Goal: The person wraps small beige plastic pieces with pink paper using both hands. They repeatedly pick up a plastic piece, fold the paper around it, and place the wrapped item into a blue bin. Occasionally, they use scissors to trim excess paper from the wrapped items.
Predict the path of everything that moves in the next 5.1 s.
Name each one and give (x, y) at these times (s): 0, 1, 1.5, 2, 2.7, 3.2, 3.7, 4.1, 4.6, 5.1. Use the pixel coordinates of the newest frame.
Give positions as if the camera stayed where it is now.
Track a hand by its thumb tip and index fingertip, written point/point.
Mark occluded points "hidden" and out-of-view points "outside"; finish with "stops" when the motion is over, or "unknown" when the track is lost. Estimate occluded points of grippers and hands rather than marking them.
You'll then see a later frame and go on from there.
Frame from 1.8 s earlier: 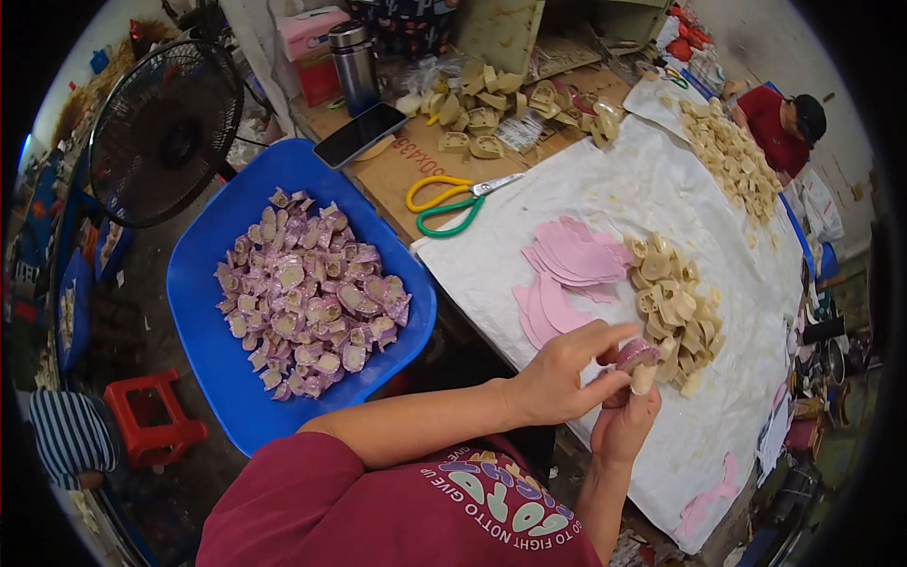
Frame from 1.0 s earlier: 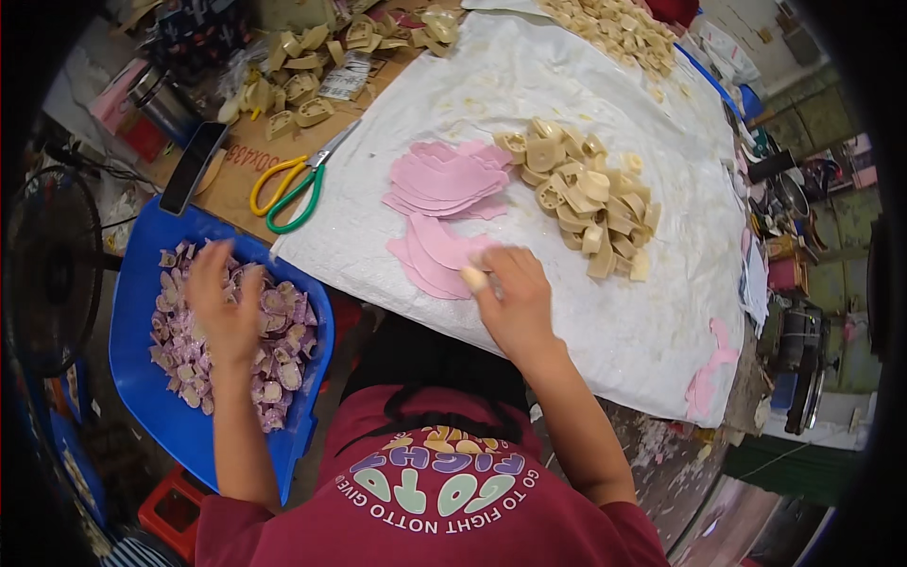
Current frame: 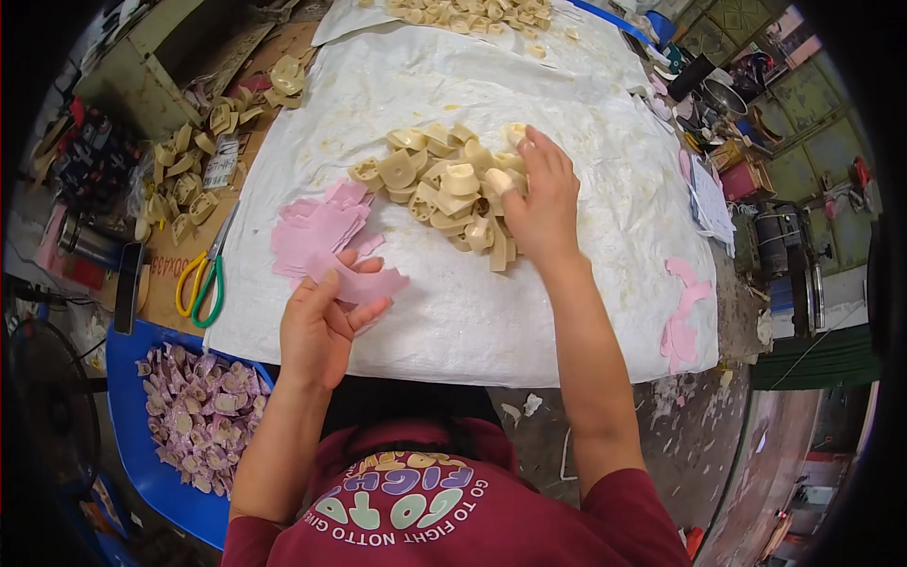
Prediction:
pink paper strip: (361, 282) (423, 185) (410, 186) (400, 272) (331, 321) (333, 319) (330, 324) (337, 315) hidden hidden
beige plastic piece: hidden (449, 251) (427, 247) (398, 352) (373, 358) (378, 358) (371, 359) (382, 326) (395, 317) (397, 348)
left hand: (334, 269)/(355, 253) (406, 180)/(451, 213) (381, 183)/(429, 202) (366, 264)/(404, 249) (321, 323)/(360, 283) (312, 322)/(367, 284) (315, 332)/(363, 284) (346, 322)/(355, 293) (384, 325)/(396, 307) (390, 346)/(407, 290)
right hand: (518, 175)/(523, 143) (521, 248)/(568, 208) (491, 298)/(501, 265) (418, 365)/(413, 333) (393, 362)/(388, 339) (392, 363)/(393, 341) (388, 365)/(392, 347) (410, 343)/(403, 322) (411, 327)/(411, 315) (414, 353)/(409, 337)

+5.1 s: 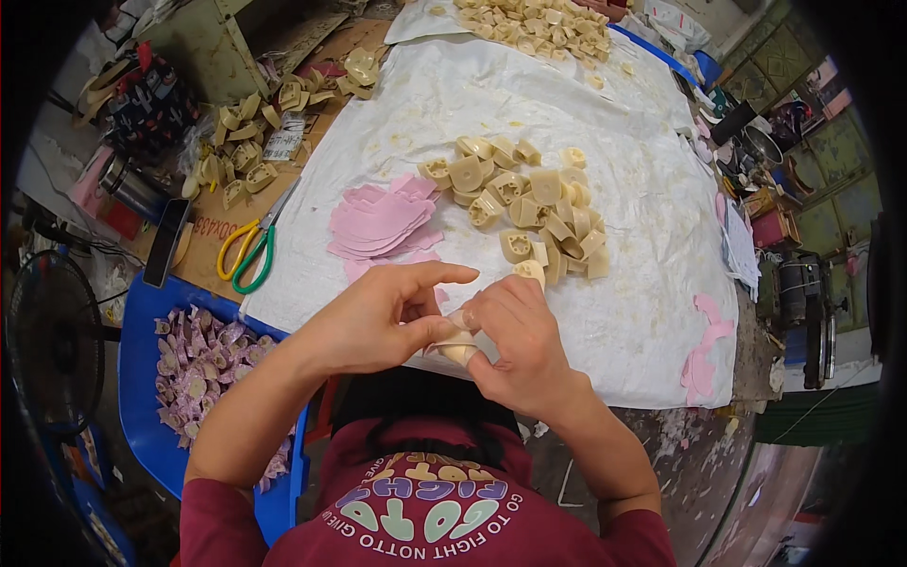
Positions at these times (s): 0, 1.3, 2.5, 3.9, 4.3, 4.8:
pink paper strip: hidden (478, 322) (444, 294) (417, 290) (426, 300) (422, 303)
beige plastic piece: (453, 337) (445, 356) (459, 301) (427, 310) stops
left hand: (447, 335)/(469, 284) (430, 376)/(431, 366) (438, 320)/(447, 302) (390, 277)/(430, 244) (415, 275)/(422, 232) (424, 296)/(419, 238)
right hand: (469, 345)/(470, 327) (501, 343)/(488, 299) (454, 329)/(460, 299) (433, 329)/(438, 264) (447, 305)/(421, 276) (428, 343)/(427, 277)

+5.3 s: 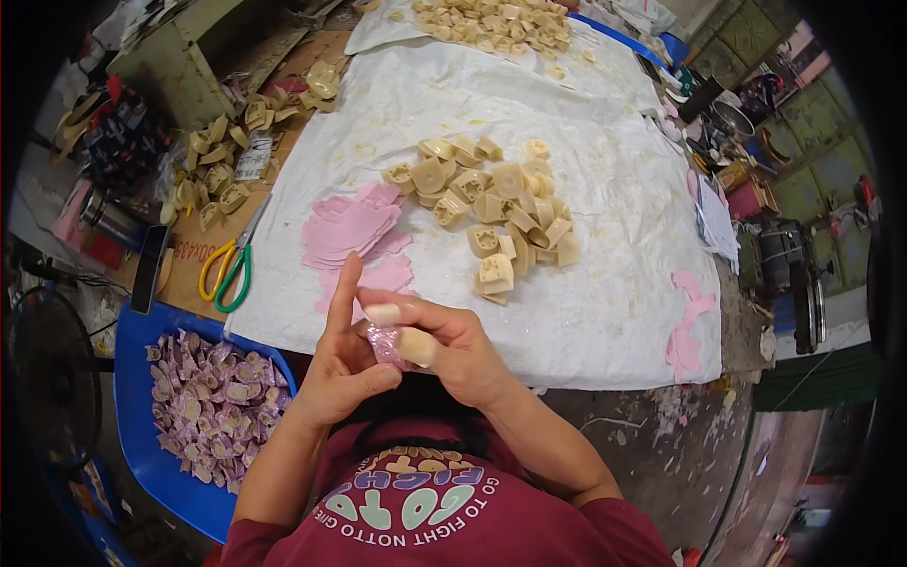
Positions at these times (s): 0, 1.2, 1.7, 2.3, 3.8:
pink paper strip: (385, 344) (422, 333) (423, 314) hidden hidden
beige plastic piece: (388, 346) (418, 317) (419, 304) hidden hidden
scissors with yellow and green handles: (232, 264) (232, 264) (232, 264) (232, 264) (545, 367)
left hand: (404, 371)/(350, 258) (433, 328)/(401, 304) (435, 317)/(398, 295) (206, 340)/(173, 318) (506, 257)/(488, 237)
right hand: (393, 337)/(372, 294) (446, 292)/(422, 282) (436, 300)/(420, 273) (420, 342)/(416, 297) (544, 391)/(542, 368)

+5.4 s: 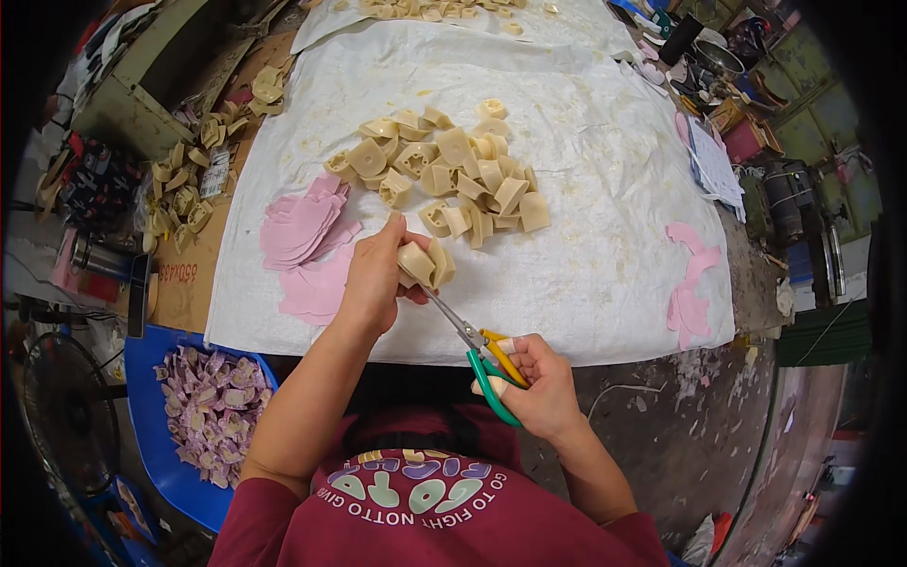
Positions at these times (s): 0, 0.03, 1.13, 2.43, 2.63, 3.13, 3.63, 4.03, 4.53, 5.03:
scissors with yellow and green handles: (485, 356) (485, 356) (562, 323) (185, 275) (188, 288) stops
beige plastic piece: (415, 264) (415, 263) hidden (361, 227) stops
clump of beige plastic pieces: (438, 264) (438, 263) (574, 205) (575, 200) (516, 202) (440, 243) (491, 248) (440, 278) (506, 284) (477, 290)
beige plastic piece: (534, 211) (534, 211) (568, 249) (589, 259) stops
left hand: (398, 214)/(431, 249) (400, 215)/(432, 250) (487, 255)/(483, 214) (215, 243)/(190, 229) (396, 220)/(376, 167) (425, 238)/(447, 219) (406, 242)/(407, 225) (433, 251)/(448, 238) (489, 286)/(463, 233) (306, 349)/(292, 326)
right hand: (481, 384)/(497, 352) (482, 384)/(496, 352) (563, 331)/(561, 325) (567, 202)/(594, 169) (521, 199)/(540, 162) (515, 227)/(544, 184) (473, 272)/(504, 232) (456, 298)/(469, 253) (546, 231)/(556, 201) (333, 300)/(328, 289)

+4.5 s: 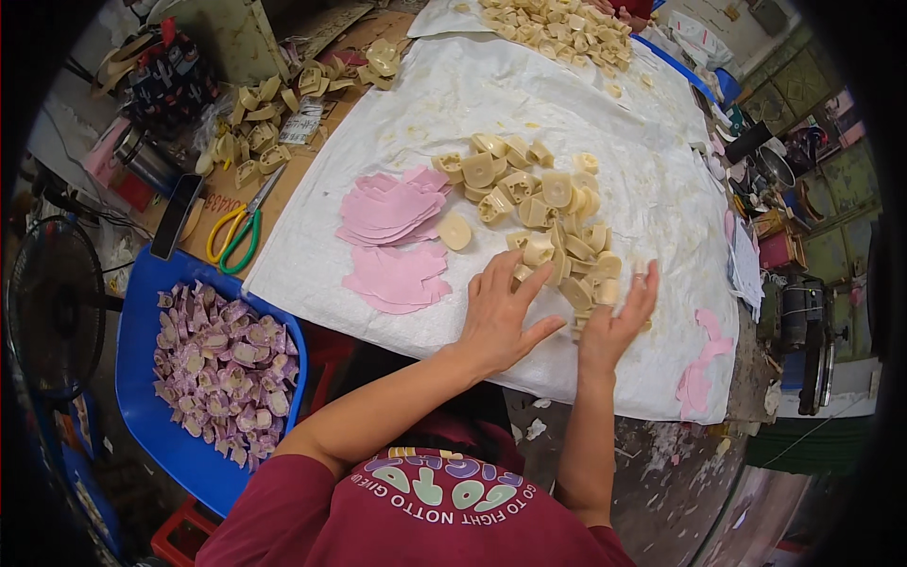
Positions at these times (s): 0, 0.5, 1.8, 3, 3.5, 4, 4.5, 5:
beige plastic piece: (455, 231) (455, 231) (417, 265) (448, 329) (446, 338) (458, 319) (465, 314) (457, 327)
pink paper strip: (397, 276) (397, 276) (385, 284) (419, 296) (417, 299) (433, 297) (461, 293) (487, 289)
left hand: (552, 321)/(547, 269) (361, 329)/(359, 303) (371, 276)/(354, 295) (392, 281)/(434, 264) (383, 283)/(431, 259) (420, 304)/(437, 278) (443, 316)/(454, 296) (445, 326)/(470, 279)
right hand: (613, 288)/(631, 266) (398, 290)/(398, 278) (407, 272)/(407, 251) (454, 339)/(473, 312) (449, 346)/(472, 319) (469, 331)/(484, 310) (478, 334)/(483, 312) (480, 338)/(474, 323)

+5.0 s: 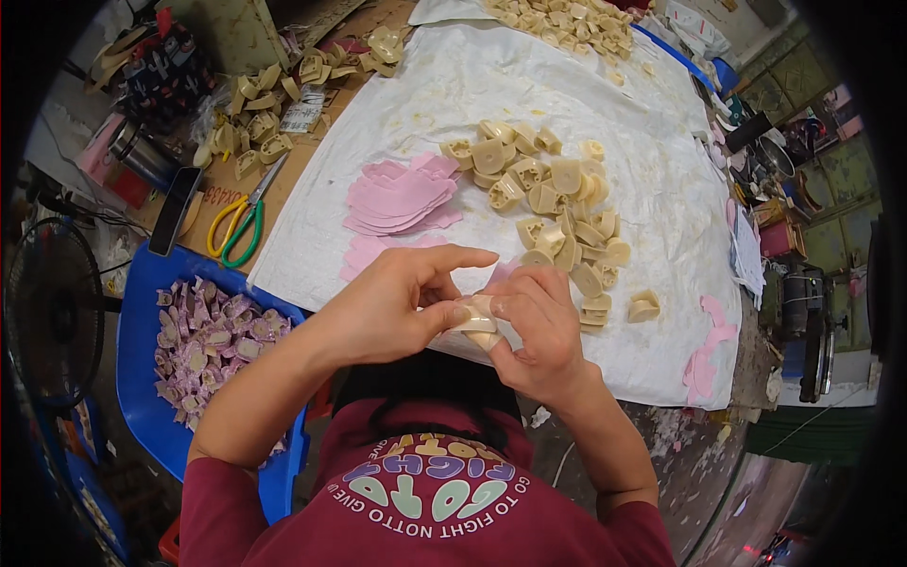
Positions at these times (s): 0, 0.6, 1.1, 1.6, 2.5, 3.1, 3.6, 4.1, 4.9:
beige plastic piece: (475, 315) (487, 296) (435, 285) (473, 325) (487, 268) (486, 277) (459, 267) (457, 286) (466, 281)
pink paper strip: (499, 276) (431, 287) (469, 269) (494, 316) (467, 268) (456, 275) (447, 281) (464, 273) (454, 270)
left hand: (462, 314)/(486, 266) (462, 289)/(465, 283) (426, 306)/(417, 290) (454, 342)/(461, 334) (477, 276)/(472, 265) (471, 282)/(461, 275) (429, 248)/(468, 234) (442, 241)/(462, 211) (464, 264)/(452, 210)
right hand: (498, 326)/(494, 311) (476, 309)/(487, 295) (482, 327)/(537, 242) (523, 331)/(497, 304) (484, 281)/(487, 260) (488, 289)/(483, 273) (477, 309)/(483, 267) (461, 291)/(460, 235) (464, 310)/(471, 248)

